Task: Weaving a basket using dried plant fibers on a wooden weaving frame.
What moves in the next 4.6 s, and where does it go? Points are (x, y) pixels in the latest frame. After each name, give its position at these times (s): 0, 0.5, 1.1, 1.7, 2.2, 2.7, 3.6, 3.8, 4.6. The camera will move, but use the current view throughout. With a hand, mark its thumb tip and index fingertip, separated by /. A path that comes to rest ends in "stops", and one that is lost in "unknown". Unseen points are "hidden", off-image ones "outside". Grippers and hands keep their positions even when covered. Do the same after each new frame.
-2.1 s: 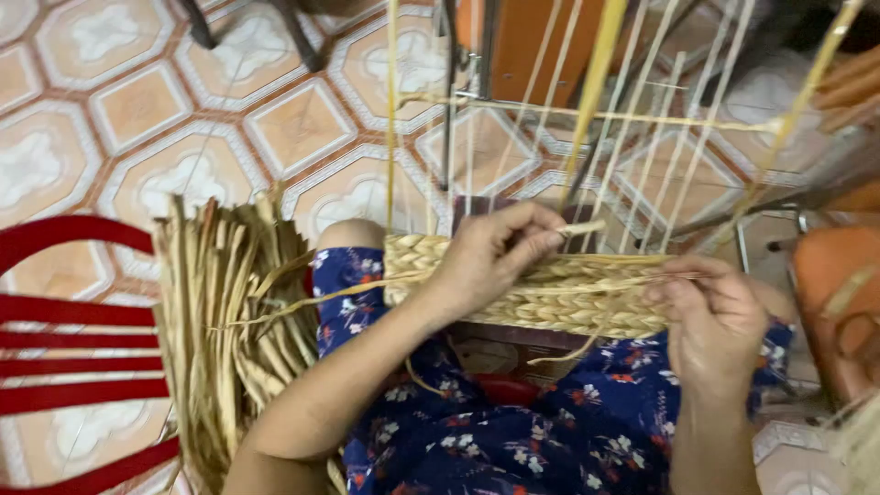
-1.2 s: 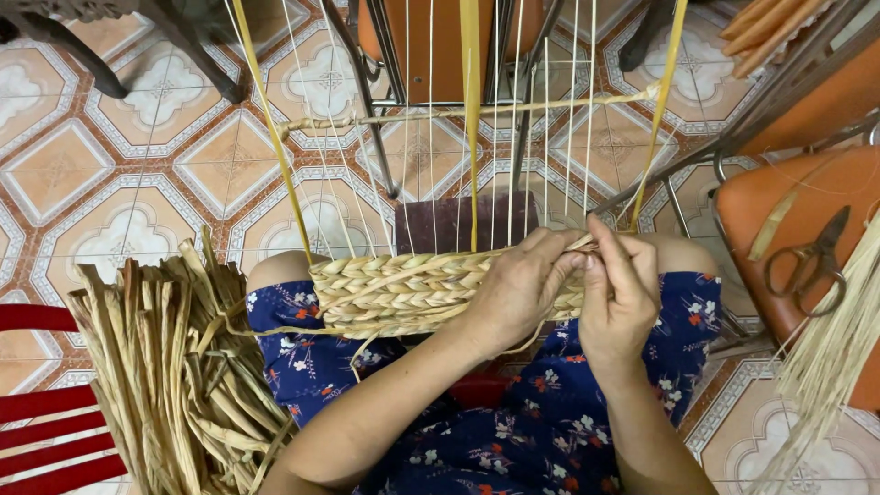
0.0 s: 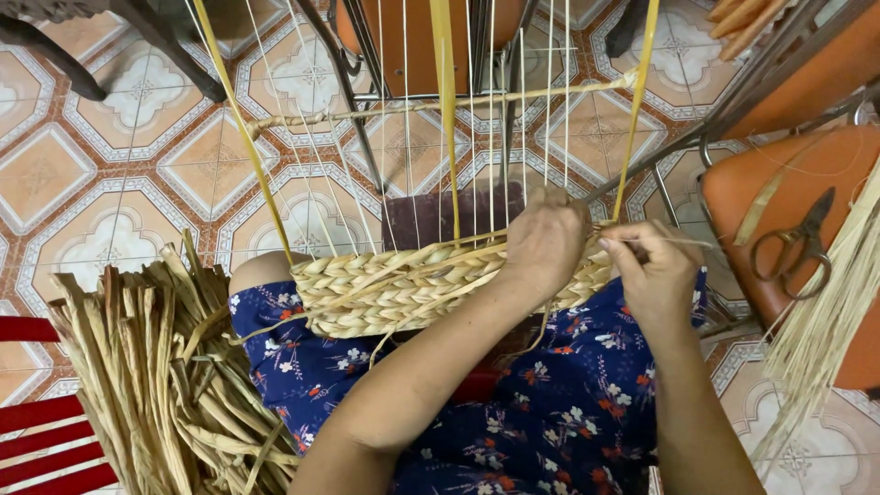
thin white reed stick: hidden hidden hidden hidden hidden hidden (824, 260) (786, 309) (749, 105)
right hand: (607, 235)/(607, 233) (610, 206)/(608, 201) outside/(874, 356) (839, 348)/(855, 345) (804, 328)/(810, 336) (790, 359)/(797, 355) (748, 380)/(756, 393) (724, 396)/(716, 410) (658, 177)/(645, 181)

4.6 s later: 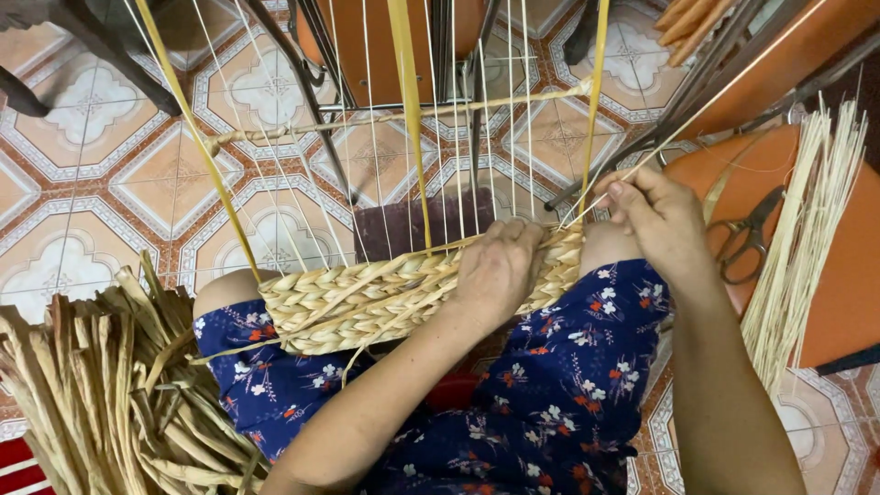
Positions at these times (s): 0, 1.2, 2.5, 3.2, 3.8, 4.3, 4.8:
thin white reed stick: (692, 117) (576, 133) (566, 132) (573, 135) (577, 138) stops
long tan dried fiber strand: (385, 308) (384, 301) (386, 317) (378, 315) (383, 328) (378, 337) (382, 339)
left hand: (538, 250)/(533, 240) (537, 227)/(530, 239) (498, 258)/(498, 240) (517, 244)/(504, 241) (530, 263)/(512, 259) (520, 235)/(517, 238) (527, 227)/(531, 202)
right hand: (615, 185)/(604, 189) (553, 225)/(552, 229) (564, 219)/(541, 205) (597, 198)/(590, 189) (562, 209)/(565, 205) (602, 193)/(592, 190) (550, 219)/(545, 210)

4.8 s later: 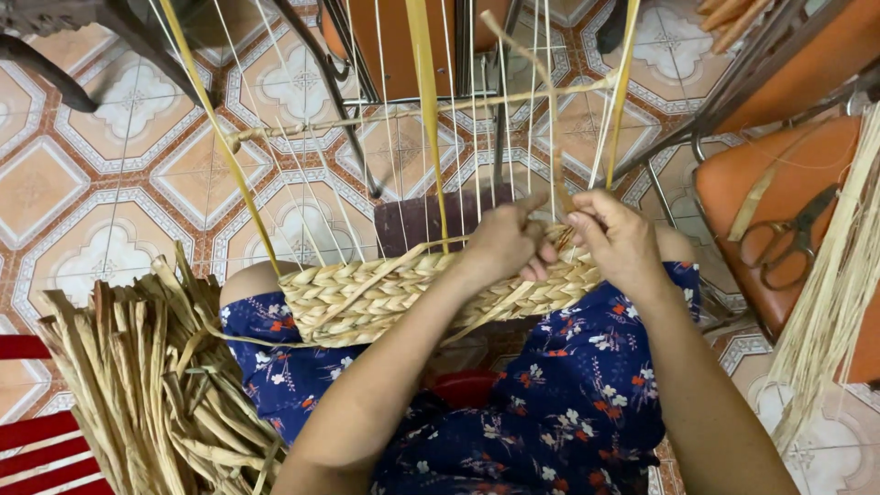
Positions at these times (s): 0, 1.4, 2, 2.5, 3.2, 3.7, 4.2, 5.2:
long tan dried fiber strand: (396, 336) (400, 282) (396, 207) (383, 213) (375, 210) (378, 237) (361, 239) (385, 234)
left hand: (546, 225)/(551, 200) (541, 246)/(525, 230) (526, 222)/(527, 214) (505, 190)/(536, 212) (498, 235)/(490, 212) (488, 250)/(483, 238) (430, 248)/(410, 263) (502, 247)/(498, 231)
right hand: (570, 217)/(566, 208) (603, 192)/(594, 189) (554, 213)/(553, 208) (552, 218)/(540, 206) (539, 223)/(538, 210) (540, 217)/(540, 210) (542, 212)/(545, 210) (570, 208)/(559, 198)

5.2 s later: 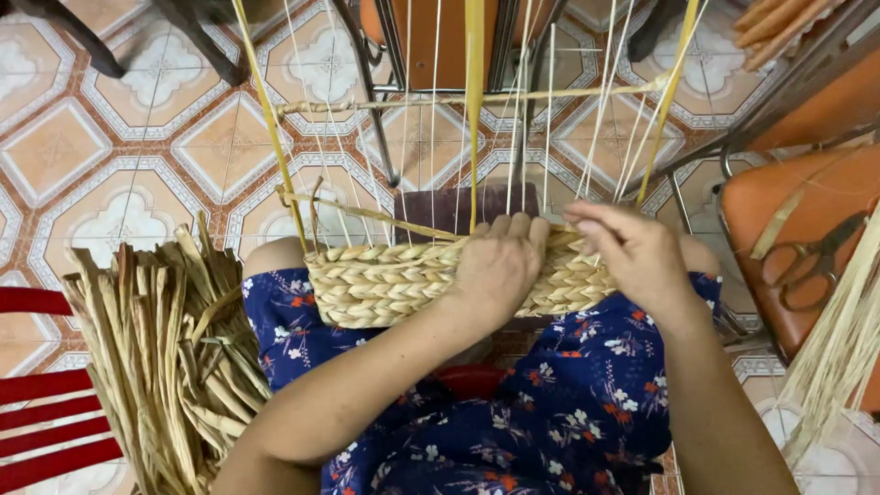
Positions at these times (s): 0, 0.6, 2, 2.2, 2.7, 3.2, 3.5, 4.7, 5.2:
left hand: (528, 249)/(526, 233) (528, 227)/(541, 230) (521, 320)/(473, 266) (490, 275)/(488, 254) (528, 268)/(499, 246) (529, 197)/(539, 216) (525, 233)/(509, 182) (523, 262)/(497, 248) (514, 205)/(523, 235)
right hand: (599, 216)/(588, 205) (552, 230)/(551, 230) (551, 224)/(548, 200) (593, 210)/(581, 199) (536, 227)/(531, 223) (554, 220)/(543, 217) (539, 237)/(525, 229) (515, 228)/(514, 218) (529, 218)/(521, 203)

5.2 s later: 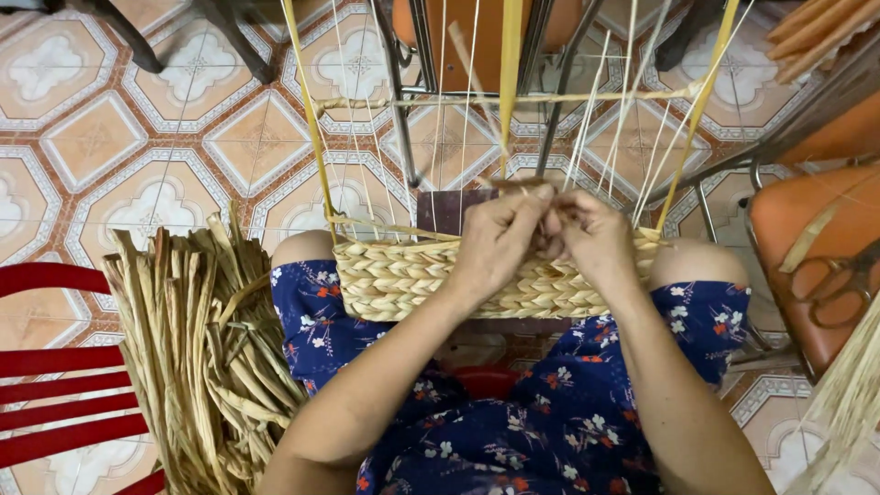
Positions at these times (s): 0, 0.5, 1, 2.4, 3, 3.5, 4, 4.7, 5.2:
left hand: (546, 202)/(553, 232) (489, 243)/(497, 220) (482, 259)/(494, 243) (517, 229)/(511, 214) (571, 214)/(572, 167) (445, 251)/(436, 259) (545, 300)/(483, 267) (511, 272)/(498, 261) (487, 209)/(491, 162)
right hand: (557, 217)/(550, 201) (543, 241)/(534, 226) (563, 224)/(565, 211) (541, 221)/(540, 214) (514, 232)/(507, 234) (521, 230)/(521, 227) (537, 224)/(539, 203) (504, 229)/(509, 224) (505, 223)/(501, 225)

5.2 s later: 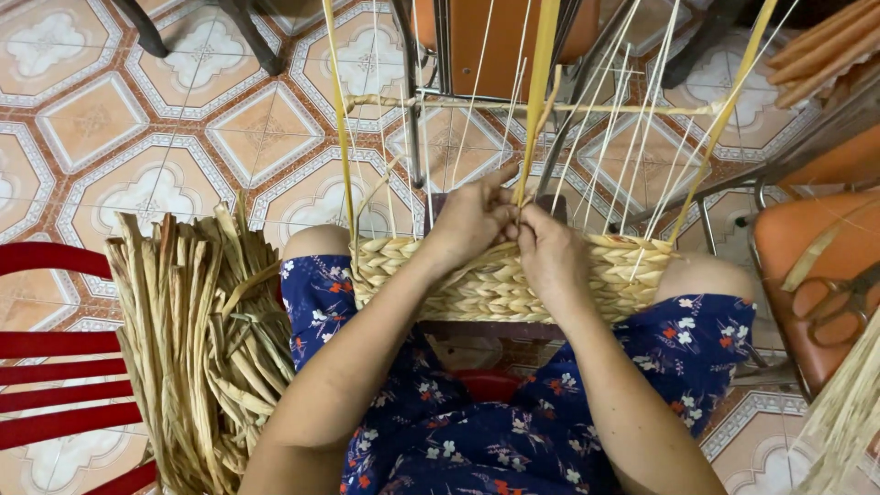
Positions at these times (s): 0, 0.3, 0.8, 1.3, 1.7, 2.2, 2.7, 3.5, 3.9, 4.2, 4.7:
woven fiber basket panel with frame ribs: (509, 279) (505, 284) (504, 282) (500, 282) (501, 282) (502, 287) (505, 285) (503, 283) (493, 281) (497, 280) (489, 283)
left hand: (506, 214)/(512, 168) (474, 255)/(488, 255) (444, 252)/(452, 249) (447, 254)/(452, 246) (441, 252)/(444, 243) (433, 256)/(430, 249) (470, 276)/(476, 246) (497, 213)/(492, 214) (472, 255)/(472, 221) (449, 252)/(445, 242) (341, 247)/(333, 235)
right hand: (521, 229)/(517, 231) (522, 242)/(514, 235) (618, 232)/(627, 223) (626, 227)/(626, 222) (617, 229)/(618, 228) (597, 233)/(596, 233) (541, 239)/(532, 228) (518, 237)/(518, 229) (501, 237)/(499, 235) (498, 241)/(496, 231) (650, 246)/(643, 239)

